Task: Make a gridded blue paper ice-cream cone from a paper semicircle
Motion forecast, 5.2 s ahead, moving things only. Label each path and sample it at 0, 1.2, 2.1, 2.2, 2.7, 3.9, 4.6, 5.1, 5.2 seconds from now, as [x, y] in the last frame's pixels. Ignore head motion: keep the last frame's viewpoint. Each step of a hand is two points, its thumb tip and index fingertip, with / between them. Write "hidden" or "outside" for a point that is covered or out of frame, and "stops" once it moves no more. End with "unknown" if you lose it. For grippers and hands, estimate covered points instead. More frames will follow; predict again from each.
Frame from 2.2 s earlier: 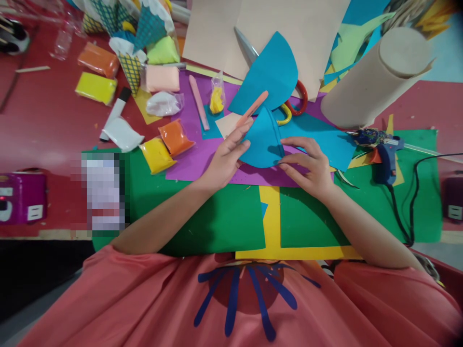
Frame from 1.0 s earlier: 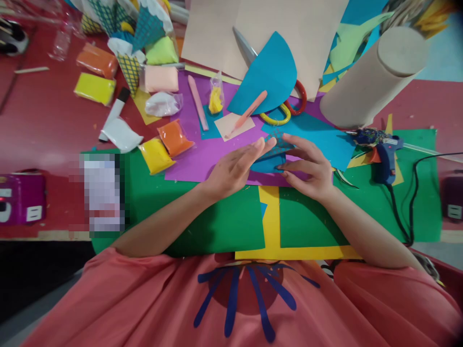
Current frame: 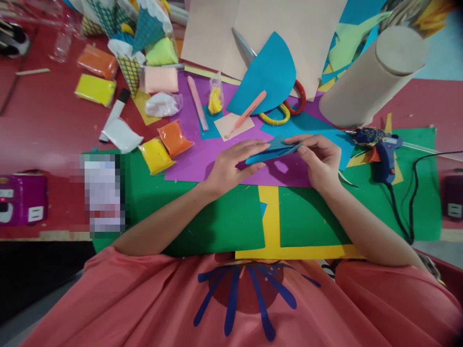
left hand: [264, 166]/[273, 145] [260, 164]/[279, 152] [267, 163]/[269, 140] [266, 162]/[267, 140] [252, 145]/[259, 139] [250, 143]/[264, 140] [256, 149]/[256, 143] [256, 154]/[261, 153] [256, 155]/[260, 155]
right hand: [297, 147]/[295, 152] [289, 150]/[290, 156] [288, 150]/[287, 155] [287, 150]/[286, 157] [281, 160]/[285, 168] [276, 163]/[280, 171] [293, 144]/[302, 154] [295, 142]/[301, 151] [295, 142]/[301, 151]

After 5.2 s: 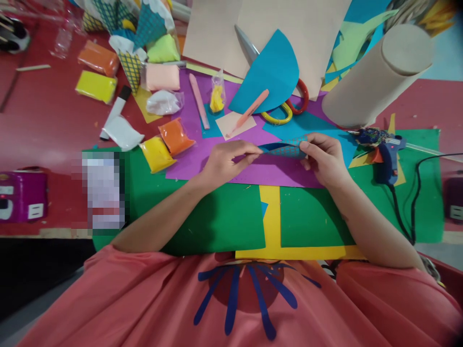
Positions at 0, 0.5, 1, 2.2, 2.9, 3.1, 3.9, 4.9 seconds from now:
blue gridded paper semicircle: [282, 150] [276, 151] [266, 153] [267, 183] [261, 189] [260, 185] [267, 179] [267, 180]
left hand: [257, 155]/[262, 154] [253, 145]/[251, 143] [249, 138]/[259, 137] [259, 157]/[259, 164] [258, 160]/[258, 170] [259, 151]/[259, 162] [269, 155]/[273, 160] [271, 163]/[270, 163]
right hand: [298, 142]/[303, 151] [290, 151]/[295, 159] [294, 150]/[293, 165] [275, 172]/[265, 172] [256, 184]/[248, 180] [262, 174]/[257, 171] [266, 171]/[261, 165] [261, 176]/[264, 169]

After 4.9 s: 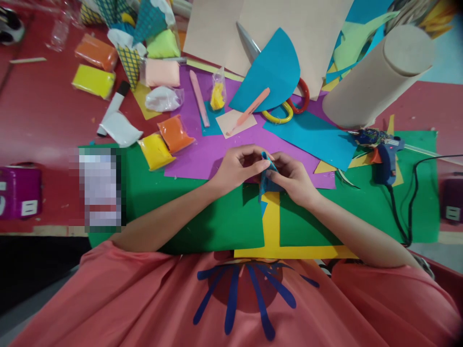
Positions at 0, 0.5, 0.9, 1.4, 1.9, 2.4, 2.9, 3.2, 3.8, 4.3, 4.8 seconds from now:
blue gridded paper semicircle: [267, 179] [273, 186] [275, 186] [269, 180] [274, 160] [280, 150] [285, 150] [285, 148] [279, 147] [282, 152] [278, 157]
left hand: [271, 162]/[270, 162] [273, 165]/[274, 166] [274, 164]/[278, 166] [265, 149]/[269, 160] [257, 140]/[263, 147] [264, 150]/[264, 149] [269, 156]/[261, 156] [267, 150]/[256, 152] [263, 152]/[264, 144] [262, 151]/[264, 147] [262, 147]/[260, 146]
right hand: [261, 174]/[264, 168] [270, 163]/[265, 170] [269, 168]/[265, 168] [267, 170]/[267, 159] [271, 169]/[270, 165] [284, 154]/[282, 159] [286, 151]/[288, 157] [289, 149]/[294, 156] [285, 152]/[297, 155] [286, 149]/[292, 128] [280, 151]/[286, 140]

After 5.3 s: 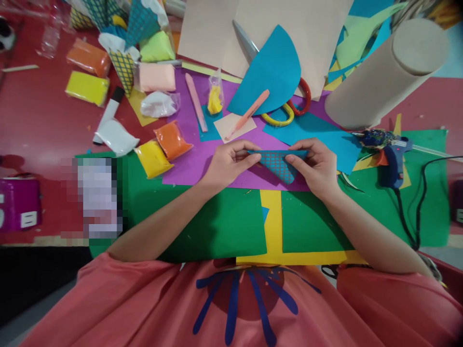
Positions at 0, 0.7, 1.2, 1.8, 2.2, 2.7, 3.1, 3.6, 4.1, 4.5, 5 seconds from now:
blue gridded paper semicircle: [278, 164] [278, 163] [277, 165] [282, 169] [282, 172] [286, 168] [280, 168] [280, 168] [283, 168] stops
left hand: [265, 155]/[259, 154] [259, 149]/[261, 149] [266, 157]/[264, 153] [264, 164]/[273, 159] [263, 166]/[273, 165] [268, 173]/[274, 164] [269, 173]/[272, 163] [267, 169]/[271, 164] [265, 171]/[264, 168] stops
right hand: [283, 155]/[289, 149] [286, 153]/[287, 151] [282, 160]/[281, 149] [283, 161]/[275, 155] [278, 166]/[275, 159] [294, 154]/[283, 152] [276, 174]/[270, 163] [279, 172]/[274, 163] [280, 172]/[276, 164] stops

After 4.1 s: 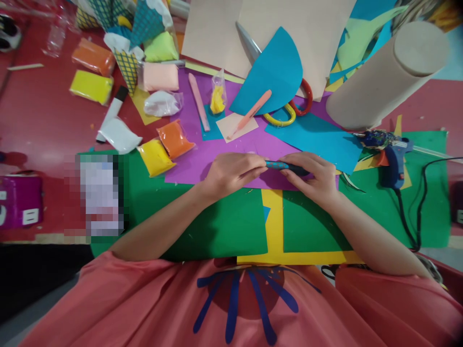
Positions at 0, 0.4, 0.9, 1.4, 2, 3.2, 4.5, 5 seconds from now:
blue gridded paper semicircle: [285, 168] [285, 168] [287, 166] [291, 159] [287, 164] [285, 160] [287, 162] [276, 164]
left hand: [267, 170]/[266, 167] [267, 170]/[265, 168] [266, 168]/[266, 167] [263, 176]/[268, 175] [265, 179]/[271, 180] [268, 161]/[269, 154] [262, 163]/[270, 164] [267, 165]/[274, 164]
right hand: [281, 172]/[278, 163] [281, 171]/[277, 164] [279, 173]/[281, 163] [302, 148]/[305, 142] [290, 155]/[292, 152] [298, 160]/[299, 158] [293, 153]/[294, 147] [275, 173]/[268, 167]

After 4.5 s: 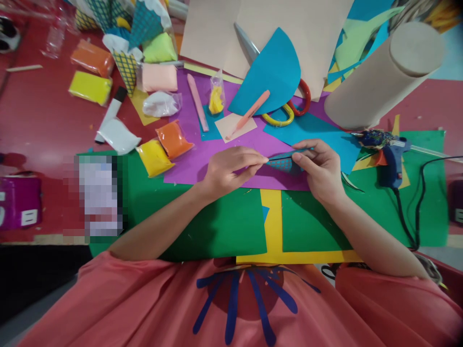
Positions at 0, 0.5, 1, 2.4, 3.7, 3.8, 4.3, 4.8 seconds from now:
blue gridded paper semicircle: [285, 162] [274, 164] [276, 164] [284, 157] [279, 159] [279, 159] [283, 155] [283, 155]
right hand: [292, 153]/[292, 146] [273, 173]/[266, 167] [275, 173]/[265, 165] [275, 172]/[268, 169] [277, 170]/[270, 168] stops

